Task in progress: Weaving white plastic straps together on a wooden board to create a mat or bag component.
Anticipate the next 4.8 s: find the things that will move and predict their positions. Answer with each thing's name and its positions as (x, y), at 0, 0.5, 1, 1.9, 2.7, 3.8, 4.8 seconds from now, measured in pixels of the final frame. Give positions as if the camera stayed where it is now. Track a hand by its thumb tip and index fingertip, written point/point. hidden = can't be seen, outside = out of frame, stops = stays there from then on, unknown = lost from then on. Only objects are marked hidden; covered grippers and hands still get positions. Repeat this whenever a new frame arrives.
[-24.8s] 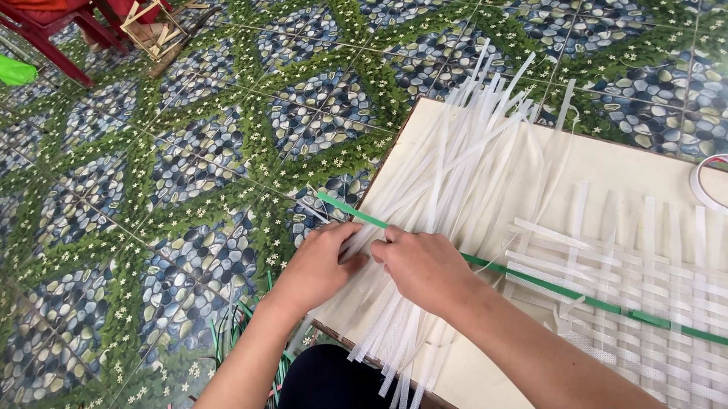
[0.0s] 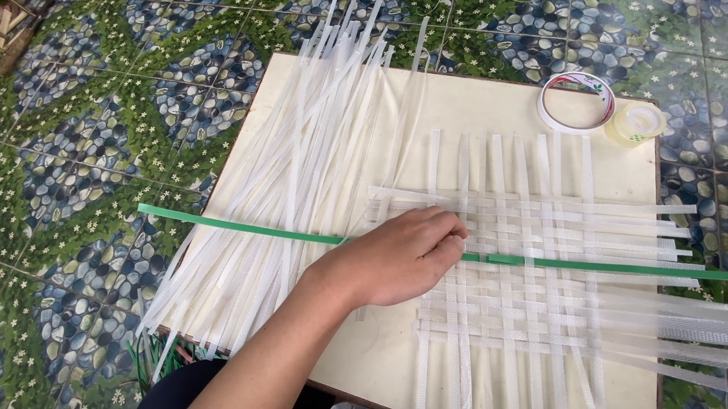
left hand: (456, 236)/(454, 259) (458, 238)/(456, 258) (460, 236)/(459, 252) (453, 234)/(458, 256) (453, 231)/(461, 250) (452, 238)/(457, 259) (461, 237)/(436, 268)

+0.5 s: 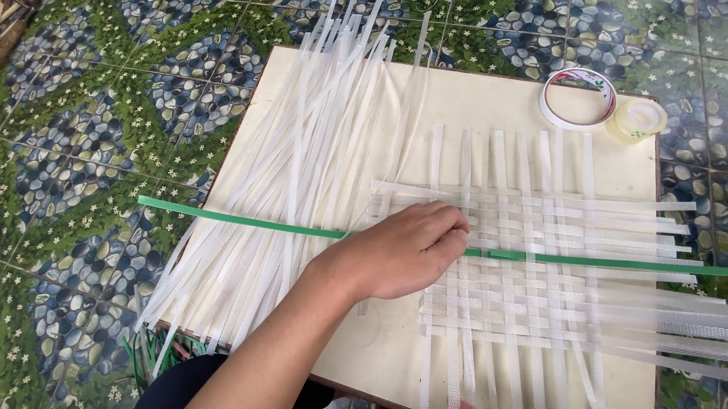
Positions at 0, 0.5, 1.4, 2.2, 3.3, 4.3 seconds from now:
left hand: (461, 231)/(457, 252) (462, 230)/(460, 246) (455, 228)/(459, 250) (455, 225)/(462, 244) (454, 231)/(459, 253) (463, 231)/(438, 261)

